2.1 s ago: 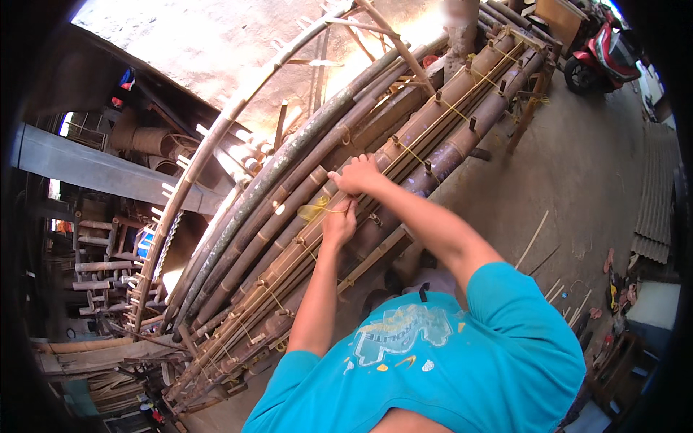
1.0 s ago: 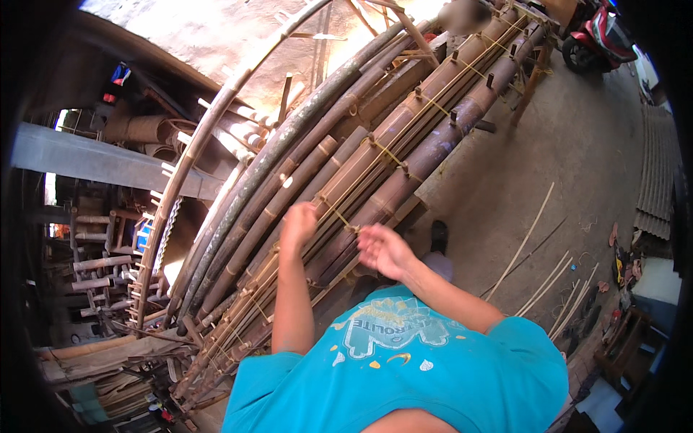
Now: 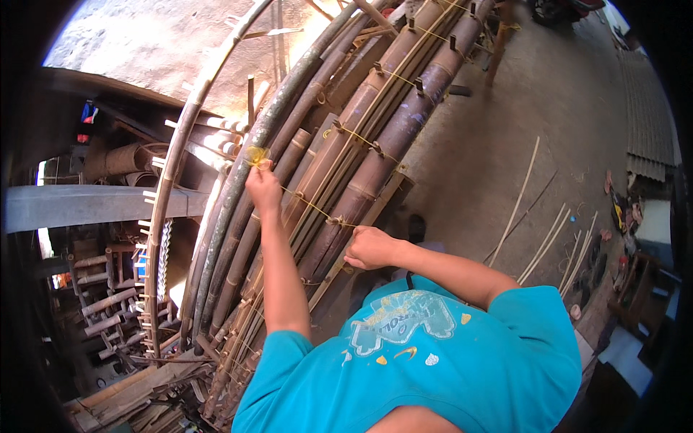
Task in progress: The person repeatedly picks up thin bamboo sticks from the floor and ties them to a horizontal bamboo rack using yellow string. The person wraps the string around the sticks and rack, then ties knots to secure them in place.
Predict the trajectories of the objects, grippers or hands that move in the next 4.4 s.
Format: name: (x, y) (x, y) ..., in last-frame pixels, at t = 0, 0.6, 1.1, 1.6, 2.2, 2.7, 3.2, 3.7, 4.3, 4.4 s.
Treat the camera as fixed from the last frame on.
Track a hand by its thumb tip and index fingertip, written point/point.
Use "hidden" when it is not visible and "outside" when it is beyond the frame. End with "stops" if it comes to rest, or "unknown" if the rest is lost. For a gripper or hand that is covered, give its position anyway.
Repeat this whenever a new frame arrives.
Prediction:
yellow string: (301, 274) (324, 286) (233, 310) (294, 278) (280, 271) (280, 271) (280, 271) hidden hidden hidden
yellow string: hidden hidden (264, 320) (264, 320) (264, 320) (219, 362) (268, 320) (254, 326) stops
yellow string: hidden hidden hidden hidden hidden hidden (245, 349) (237, 352) (229, 355) (206, 330)
left hand: (265, 163)/(273, 165) (288, 260)/(285, 256) (284, 260)/(277, 250) (282, 258)/(285, 257) (240, 246)/(245, 245) (269, 296)/(266, 291) (258, 303)/(264, 299) (232, 274)/(235, 269) (247, 328)/(250, 321) (246, 330)/(250, 323)
right hand: (349, 261)/(361, 258) (305, 273)/(295, 273) (247, 320)/(261, 293) (313, 313)/(328, 307) (354, 291)/(330, 300) (214, 353)/(217, 345) (288, 351)/(300, 347) (292, 352)/(289, 347) (218, 325)/(226, 311) (215, 330)/(226, 327)

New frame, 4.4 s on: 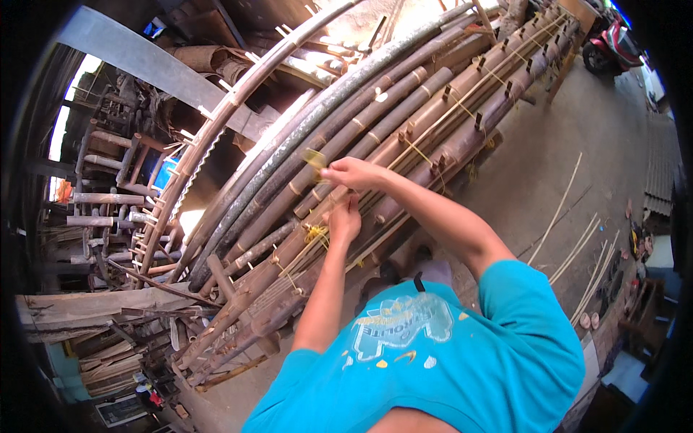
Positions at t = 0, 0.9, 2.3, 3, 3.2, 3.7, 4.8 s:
long thin bamboo strip: (560, 208) (560, 208) (560, 208) (560, 208) (560, 208) (560, 208) (540, 250)
yellow string: (316, 165) (322, 242) (365, 204) (365, 204) (365, 204) (365, 204) hidden
yellow string: (289, 278) hidden (290, 277) (326, 244) (326, 244) (326, 244) hidden
yellow string: hidden hidden hidden (249, 255) (296, 285) (290, 275) hidden
left hand: (354, 198)/(355, 197) (297, 205)/(291, 201) (262, 230)/(259, 226) (288, 274)/(292, 271) (286, 276)/(289, 274) (276, 227)/(275, 223) (493, 304)/(493, 297)
right hand: (325, 172)/(333, 182) (346, 273)/(341, 282) (332, 302)/(328, 305) (253, 259)/(265, 267) (300, 328)/(312, 325) (314, 318)/(313, 310) (508, 281)/(513, 283)

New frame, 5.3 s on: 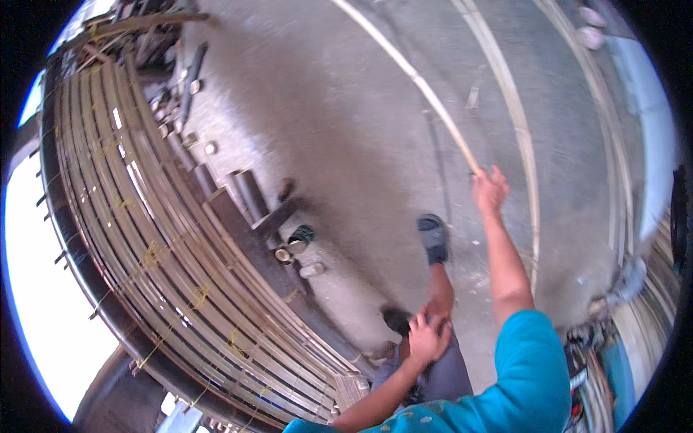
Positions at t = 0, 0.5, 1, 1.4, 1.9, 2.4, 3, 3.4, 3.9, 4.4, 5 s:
long thin bamboo strip: (435, 103) (151, 84) (94, 365) (249, 408) (246, 407) (206, 423) (171, 388) (153, 357) (83, 310) (55, 241) (34, 191)
left hand: (450, 327)/(444, 315) (379, 342)/(378, 334) (223, 418)/(221, 404) outside outside outside outside (246, 432)/(252, 431) (78, 312)/(70, 308) (42, 171)/(43, 173) (47, 128)/(50, 127)
right hand: (478, 179)/(483, 174) (477, 254)/(479, 223) (87, 366)/(80, 357) (163, 386)/(162, 378) (175, 397)/(173, 388) (149, 409)/(143, 399) (176, 394)/(175, 382) (152, 356)/(162, 347) (120, 208)/(134, 203) (90, 48)/(98, 50) (70, 71)/(76, 69)

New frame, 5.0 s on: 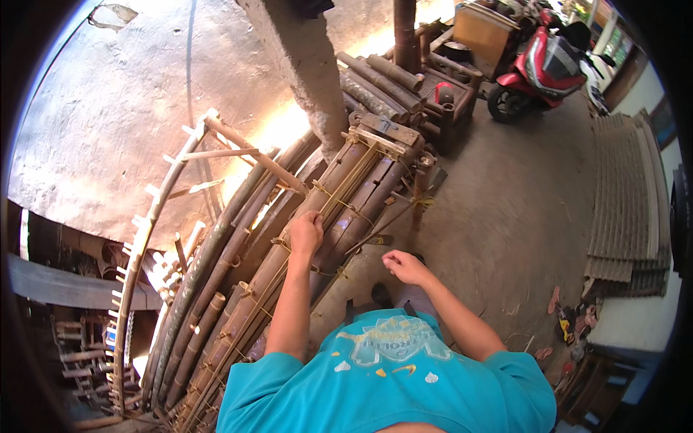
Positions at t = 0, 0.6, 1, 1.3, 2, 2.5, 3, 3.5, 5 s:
long thin bamboo strip: (265, 292) (282, 270) (285, 263) stops
yellow string: (338, 199) (266, 191) (352, 220) (339, 206) (337, 200) stops
yellow string: hidden hidden (374, 150) (374, 150) (338, 116) (353, 167) (387, 159) (374, 147) (374, 147)
left hand: (320, 217)/(320, 215) (334, 206)/(330, 202) (330, 208)/(331, 212) (302, 163)/(309, 168) (366, 169)/(363, 171) (364, 156)/(365, 159) (355, 138)/(359, 142) (293, 163)/(285, 163) (249, 234)/(254, 235)
right hand: (386, 263)/(385, 261) (285, 199)/(292, 206) (359, 252)/(378, 250) (366, 255)/(378, 257) (361, 118)/(357, 135) (326, 139)/(342, 146) (405, 197)/(413, 203) (380, 228)/(381, 223) (310, 338)/(306, 332)

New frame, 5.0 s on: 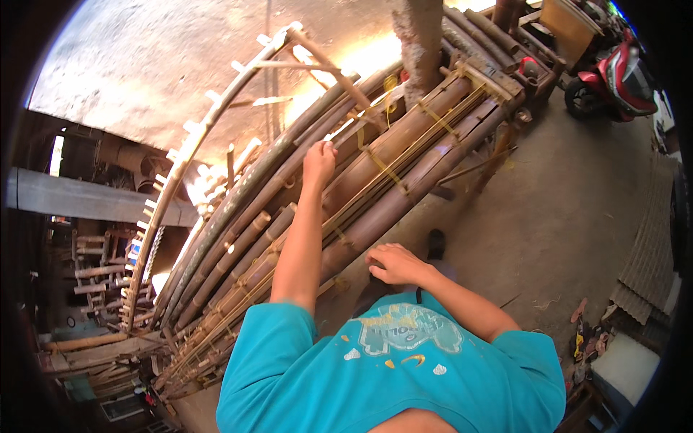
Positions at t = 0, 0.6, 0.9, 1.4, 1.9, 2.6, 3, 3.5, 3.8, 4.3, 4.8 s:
yellow string: hidden hidden hidden hidden hidden (250, 298) (250, 298) (232, 286) (259, 306) (249, 293) (249, 293)
yellow string: hidden hidden hidden hidden hidden hidden hidden (222, 327) (222, 327) (222, 327) (199, 308)
yellow string: (341, 236) (322, 215) (336, 232) (326, 228) (326, 228) (326, 228) (326, 228) (326, 228) (326, 228) hidden hidden
yellow string: hidden (281, 268) (281, 268) (256, 257) (234, 246) (282, 268) stops
left hand: (329, 144)/(331, 147) (329, 220)/(331, 216) (325, 220)/(329, 220) (288, 186)/(289, 184) (293, 255)/(295, 248) (260, 212)/(263, 211) (239, 277)/(240, 274) (251, 289)/(256, 287) (243, 286)/(251, 285) (223, 262)/(226, 255) (230, 315)/(228, 308)
right hand: (374, 269)/(370, 262) (296, 194)/(308, 197) (345, 282)/(360, 282) (328, 308)/(327, 296) (241, 237)/(254, 235) (300, 315)/(311, 313) (284, 312)/(277, 314) (214, 285)/(225, 291) (257, 337)/(272, 340) (255, 351)/(255, 340) (189, 319)/(196, 319)

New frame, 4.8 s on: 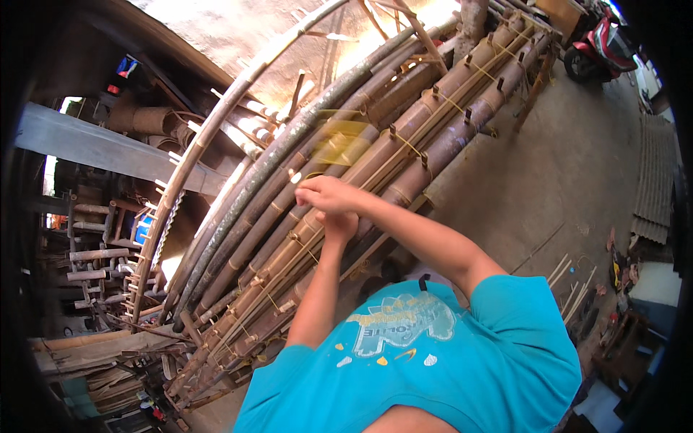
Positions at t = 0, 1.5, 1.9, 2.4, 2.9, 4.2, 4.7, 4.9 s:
yellow string: (330, 162) (324, 224) (324, 224) (324, 224) (324, 224) hidden hidden hidden
yellow string: (310, 251) (307, 241) (300, 287) (308, 254) (257, 293) (257, 293) hidden hidden
yellow string: hidden hidden (262, 307) (286, 306) (312, 304) (264, 303) stops
yellow string: hidden hidden hidden hidden hidden (246, 325) (217, 321) (232, 351)
left hand: (350, 201)/(347, 192) (302, 255)/(296, 246) (306, 245)/(310, 244) (284, 209)/(287, 209) (281, 291)/(274, 281) (232, 279)/(235, 277) (245, 312)/(249, 307) (241, 314)/(246, 312)
right hand: (299, 193)/(302, 204) (253, 259)/(253, 270) (282, 264)/(294, 273) (333, 304)/(338, 299) (278, 298)/(270, 303) (276, 354)/(272, 345) (219, 299)/(236, 291) (219, 341)/(239, 344)

